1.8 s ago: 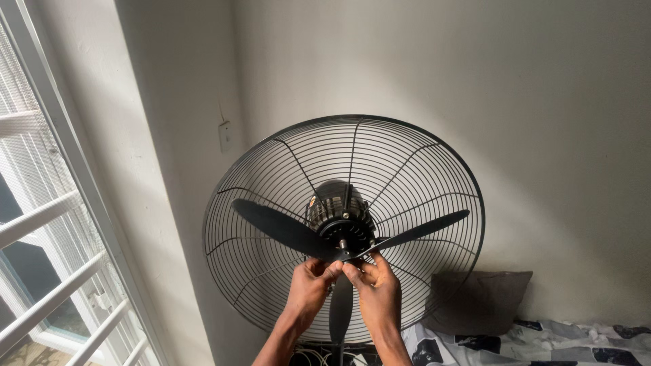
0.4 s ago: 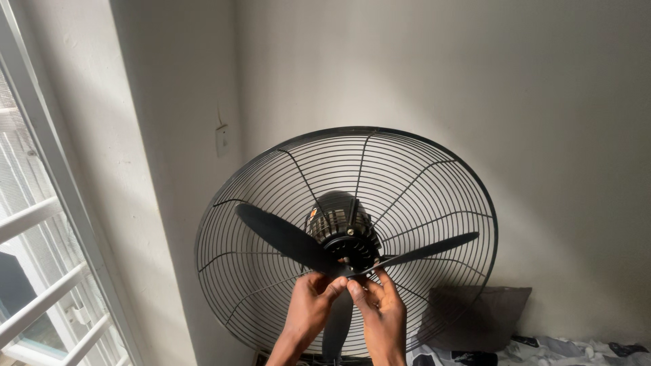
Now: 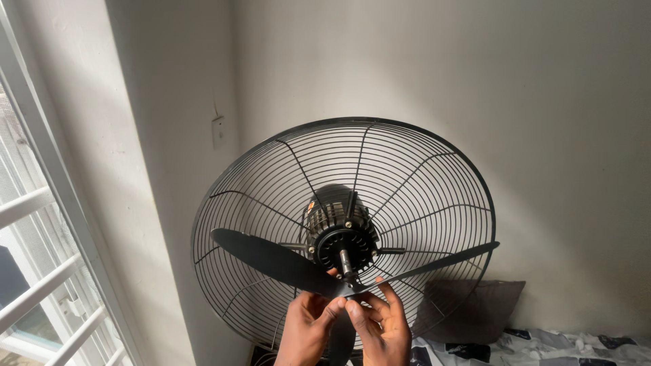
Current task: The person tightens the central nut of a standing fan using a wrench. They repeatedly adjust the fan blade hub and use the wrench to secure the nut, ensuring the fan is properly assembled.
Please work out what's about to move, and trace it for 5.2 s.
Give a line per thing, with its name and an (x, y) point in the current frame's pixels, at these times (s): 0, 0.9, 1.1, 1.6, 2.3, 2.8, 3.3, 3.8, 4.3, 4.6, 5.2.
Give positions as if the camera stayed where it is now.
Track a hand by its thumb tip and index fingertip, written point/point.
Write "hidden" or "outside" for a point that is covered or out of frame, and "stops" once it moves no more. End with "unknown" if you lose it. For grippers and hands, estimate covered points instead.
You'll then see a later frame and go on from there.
black three-blade fan propeller: (348, 289) (353, 287) (352, 286) (348, 286) (346, 281) (348, 279) (349, 279) (349, 275) (349, 277) (350, 275) (349, 271)
left hand: (341, 299)/(336, 293) (340, 254)/(345, 256) (341, 255)/(347, 257) (340, 259)/(346, 262) (341, 258)/(350, 266) (343, 257)/(351, 264) (347, 253)/(347, 270) (346, 254)/(347, 265) (341, 252)/(342, 274) (340, 258)/(349, 270) (337, 255)/(334, 280)
right hand: (354, 300)/(379, 280) (361, 303)/(389, 282) (357, 301)/(385, 282) (353, 298)/(379, 282) (352, 295)/(379, 281) (354, 295)/(378, 281) (353, 294)/(378, 281) (351, 290)/(380, 275) (351, 292)/(382, 281) (351, 291)/(384, 278) (351, 285)/(384, 276)

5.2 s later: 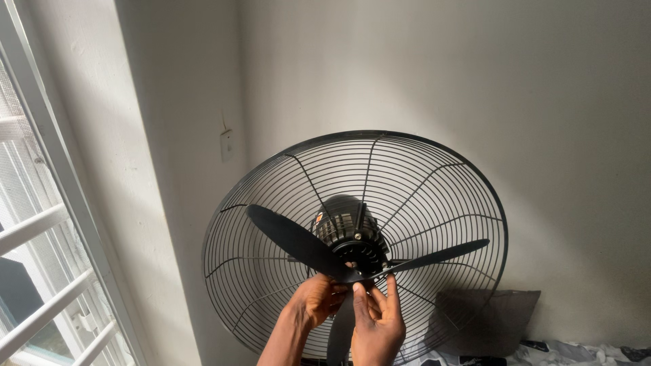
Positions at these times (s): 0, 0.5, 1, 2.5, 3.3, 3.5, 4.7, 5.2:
black three-blade fan propeller: (356, 277) (356, 273) (355, 270) (351, 265) stops
left hand: (343, 260)/(341, 286) (343, 276)/(348, 282) (340, 278)/(348, 287) (317, 311)/(315, 295) outside outside outside outside
right hand: (357, 290)/(390, 280) (357, 285)/(390, 276) (356, 284)/(390, 274) (384, 319)/(405, 306) outside outside outside outside

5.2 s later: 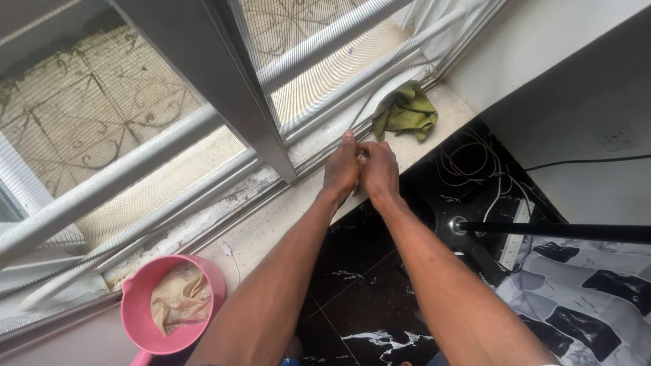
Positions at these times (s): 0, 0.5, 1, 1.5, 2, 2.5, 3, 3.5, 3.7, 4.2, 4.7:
small metal bolt: hidden (384, 151) (570, 210) outside outside outside outside outside outside outside outside
left hand: (347, 134)/(362, 147) (369, 135)/(379, 136) (535, 177)/(524, 172) outside outside outside outside outside outside outside outside
right hand: (363, 160)/(361, 149) (386, 147)/(388, 138) (529, 177)/(538, 156) outside outside outside outside outside outside outside outside

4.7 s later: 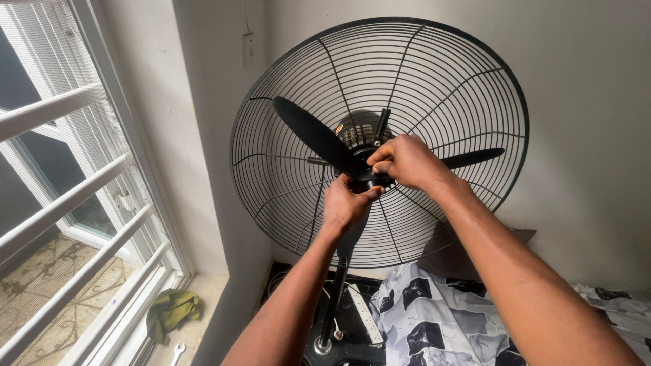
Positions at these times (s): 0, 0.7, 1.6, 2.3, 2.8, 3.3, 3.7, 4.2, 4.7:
right hand: (375, 169)/(370, 162) (371, 169)/(371, 164) (363, 168)/(384, 170) (376, 170)/(372, 162) (364, 168)/(384, 168) (367, 174)/(380, 174) (374, 170)/(370, 165) (363, 161)/(372, 161) (372, 172)/(372, 172)

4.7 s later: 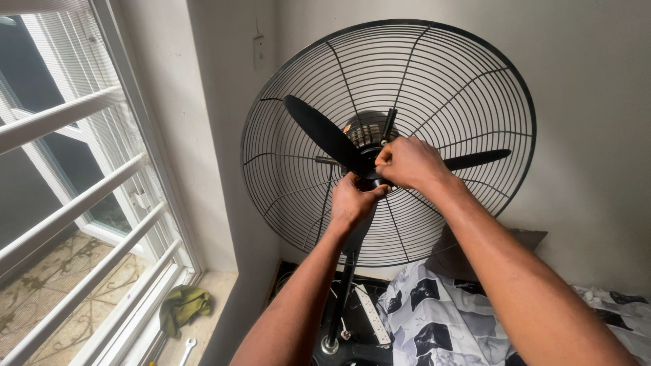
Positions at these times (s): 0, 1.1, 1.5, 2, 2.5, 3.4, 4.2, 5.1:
silver open-ended wrench: (188, 352) (188, 352) (188, 352) (188, 352) (188, 352) (188, 352) (188, 352) (253, 307)
left hand: (388, 190)/(369, 181) (389, 187)/(372, 177) (388, 188)/(371, 179) (387, 188)/(371, 179) (331, 202)/(331, 200) (160, 344)/(180, 330) outside (236, 332)/(246, 340)
right hand: (381, 171)/(381, 170) (374, 169)/(386, 166) (374, 167)/(391, 173) (374, 164)/(385, 169) (335, 206)/(329, 211) (179, 326)/(176, 336) (191, 354)/(200, 347) (244, 306)/(244, 304)

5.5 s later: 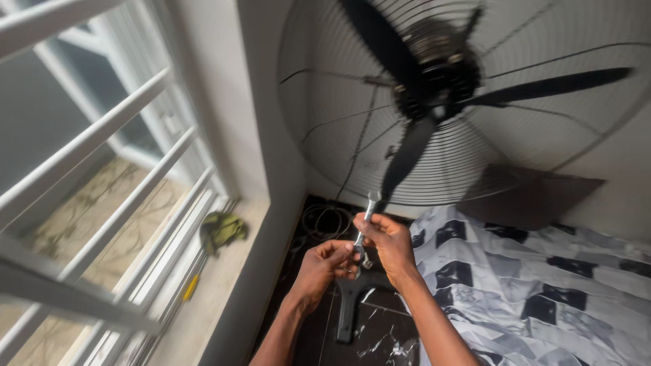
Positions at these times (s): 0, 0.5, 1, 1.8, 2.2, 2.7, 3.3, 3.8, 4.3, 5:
black three-blade fan propeller: (436, 109) (436, 109) (436, 109) (436, 109) (436, 109) (446, 144) stops
silver open-ended wrench: (364, 225) (432, 211) (448, 207) (460, 190) (460, 189) (481, 170) (486, 164) (484, 156) (481, 156) (469, 157)
left hand: (349, 243)/(357, 250) (406, 222)/(410, 224) (424, 225)/(428, 228) (426, 189)/(426, 181) (448, 171)/(444, 157) (456, 156)/(442, 143) (456, 155)/(446, 139) stops
right hand: (358, 222)/(357, 219) (440, 209)/(427, 202) (458, 209)/(444, 195) (508, 193)/(470, 187) (475, 202)/(461, 193) (497, 186)/(484, 173) (504, 176)/(489, 162) (505, 161)/(486, 151) (503, 162)/(485, 152) (484, 166)/(471, 154)

